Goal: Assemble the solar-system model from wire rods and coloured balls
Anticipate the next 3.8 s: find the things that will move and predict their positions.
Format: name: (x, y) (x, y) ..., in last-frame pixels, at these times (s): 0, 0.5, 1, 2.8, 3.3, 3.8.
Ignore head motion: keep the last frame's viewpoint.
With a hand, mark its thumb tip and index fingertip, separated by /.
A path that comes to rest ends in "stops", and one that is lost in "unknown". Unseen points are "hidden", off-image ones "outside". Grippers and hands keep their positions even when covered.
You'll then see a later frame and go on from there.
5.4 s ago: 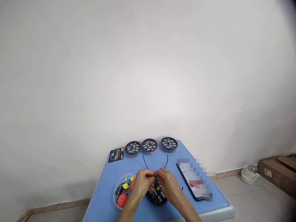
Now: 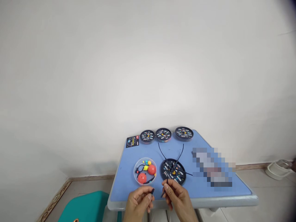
thin curved black wire rod: (165, 187) (168, 195) (170, 204) (180, 195) (184, 196) (186, 201)
small black plastic connector: (153, 191) (154, 194) (156, 196) hidden hidden (166, 203)
right hand: (164, 182)/(162, 187) (166, 191)/(162, 189) (171, 209)/(166, 207) (174, 199)/(171, 201) (180, 195)/(176, 200) (182, 201)/(177, 206)

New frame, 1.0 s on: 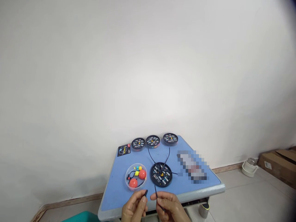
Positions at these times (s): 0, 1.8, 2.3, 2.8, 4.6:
thin curved black wire rod: (156, 196) (166, 190) (168, 190) (169, 192) (171, 173)
small black plastic connector: (146, 193) hidden hidden (154, 197) (163, 180)
right hand: (157, 198)/(153, 201) (160, 192)/(159, 197) (165, 188)/(163, 195) (165, 192)/(163, 199) (166, 174)/(166, 177)

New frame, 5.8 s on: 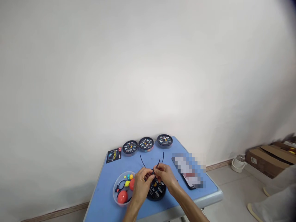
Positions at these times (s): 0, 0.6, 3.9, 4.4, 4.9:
left hand: (153, 175)/(155, 174) (152, 177)/(155, 179) (119, 181)/(124, 181) (120, 182)/(124, 187) (122, 183)/(126, 176)
right hand: (153, 168)/(153, 170) (159, 174)/(154, 181) unknown

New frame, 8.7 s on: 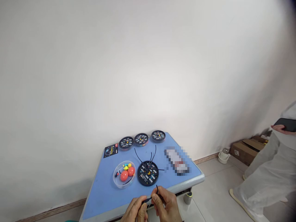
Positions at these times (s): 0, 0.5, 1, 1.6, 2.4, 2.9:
thin curved black wire rod: (156, 193) (160, 190) (148, 187) (142, 166) (138, 162) (139, 162)
small black plastic connector: hidden (151, 200) (148, 196) (143, 167) (144, 162) (144, 162)
right hand: (153, 191)/(152, 204) (156, 188)/(157, 199) (144, 189)/(147, 196) (145, 169)/(143, 172) (149, 162)/(145, 166) (150, 163)/(146, 168)

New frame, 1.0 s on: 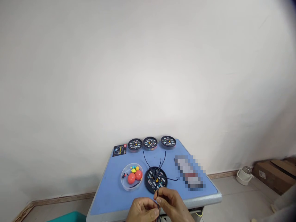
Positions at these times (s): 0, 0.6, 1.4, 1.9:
thin curved black wire rod: (158, 195) (152, 171) (148, 166) (147, 166)
small black plastic connector: (158, 205) (153, 173) (154, 167) (153, 166)
left hand: (159, 207)/(158, 213) (154, 167)/(153, 172) (154, 163)/(153, 168) (154, 163)/(153, 170)
right hand: (154, 196)/(156, 205) (155, 174)/(153, 178) (158, 168)/(154, 171) (159, 169)/(154, 174)

